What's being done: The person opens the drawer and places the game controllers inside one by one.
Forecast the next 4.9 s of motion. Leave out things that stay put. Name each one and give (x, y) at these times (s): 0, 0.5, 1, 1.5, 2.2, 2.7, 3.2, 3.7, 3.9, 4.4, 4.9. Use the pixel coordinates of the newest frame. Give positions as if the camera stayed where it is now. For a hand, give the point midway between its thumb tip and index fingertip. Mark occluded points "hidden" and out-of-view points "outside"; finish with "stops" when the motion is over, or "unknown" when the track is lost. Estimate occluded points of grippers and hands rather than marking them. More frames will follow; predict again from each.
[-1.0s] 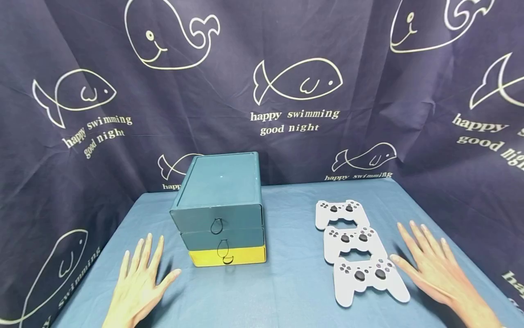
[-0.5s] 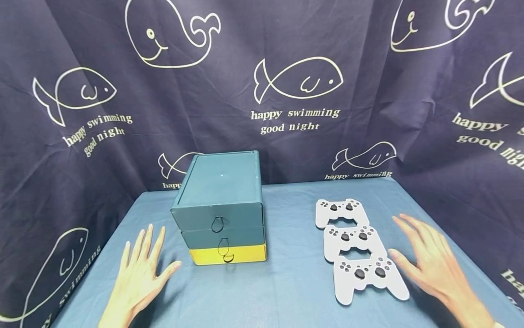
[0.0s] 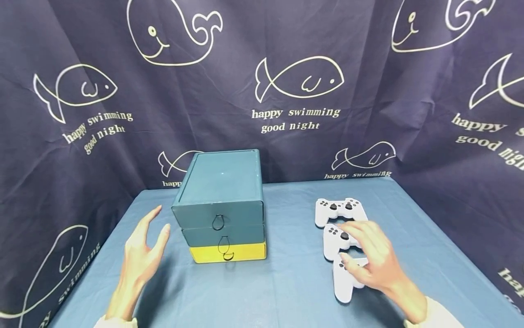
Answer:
teal plastic drawer: (219, 215) (219, 215) (219, 215) (219, 215) (219, 215) (217, 213) (217, 214) (217, 214) (217, 217) (216, 224) (214, 235)
left hand: (168, 217) (171, 206) stops
right hand: (348, 241) (297, 248) (269, 238) (240, 233) (220, 229) (215, 228) (216, 230) (215, 230) (215, 233) (214, 241) (212, 253)

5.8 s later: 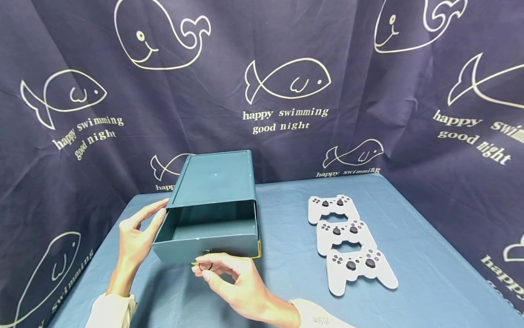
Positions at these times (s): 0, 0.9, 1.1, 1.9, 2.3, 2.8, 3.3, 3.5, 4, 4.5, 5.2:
teal plastic drawer: (206, 248) (203, 268) (203, 269) (201, 273) stops
right hand: (204, 270) (201, 294) (201, 296) (201, 300) (211, 301) (267, 296) (321, 233) (341, 219) (362, 203) (362, 201) (355, 205)

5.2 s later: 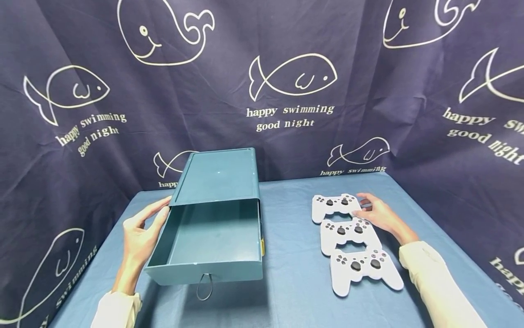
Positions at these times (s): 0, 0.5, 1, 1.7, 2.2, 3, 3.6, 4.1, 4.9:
white game controller: (337, 205) (337, 205) (337, 204) (338, 204) (340, 202) (344, 195) (337, 195) (329, 196) (306, 197)
right hand: (360, 204) (358, 204) (356, 205) (357, 205) (360, 203) (365, 197) (359, 198) (353, 198) (333, 200)

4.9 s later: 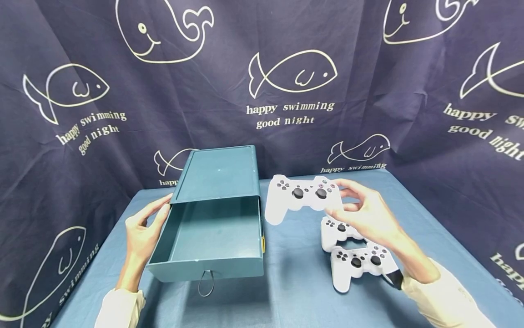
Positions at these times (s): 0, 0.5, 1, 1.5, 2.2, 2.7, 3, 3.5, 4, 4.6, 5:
white game controller: (305, 194) (280, 199) (258, 205) (242, 211) (231, 216) (229, 217) (229, 216) (230, 219) (227, 223) (223, 225) (220, 225)
right hand: (333, 197) (310, 202) (289, 205) (275, 206) (261, 209) (260, 208) (259, 208) (255, 211) (250, 216) (246, 219) (244, 221)

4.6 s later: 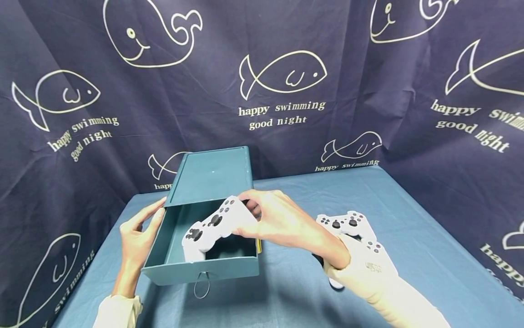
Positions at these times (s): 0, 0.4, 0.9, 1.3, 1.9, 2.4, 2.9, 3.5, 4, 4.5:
white game controller: (216, 225) (213, 226) (207, 235) stops
right hand: (239, 219) (237, 221) (239, 216) (243, 224) (245, 264) (222, 303) (209, 299) (199, 295) (199, 294) (201, 285)

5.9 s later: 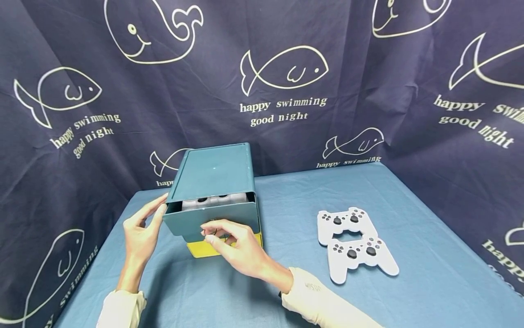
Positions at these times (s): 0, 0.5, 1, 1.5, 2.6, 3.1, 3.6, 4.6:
teal plastic drawer: (211, 217) (212, 208) stops
teal plastic drawer: (195, 238) (195, 238) (195, 238) (195, 238) (195, 238) (195, 238) (219, 226) (219, 229)
right hand: (208, 236) (209, 226) (209, 223) (213, 227) (224, 242) (217, 244) (216, 244) (216, 248)

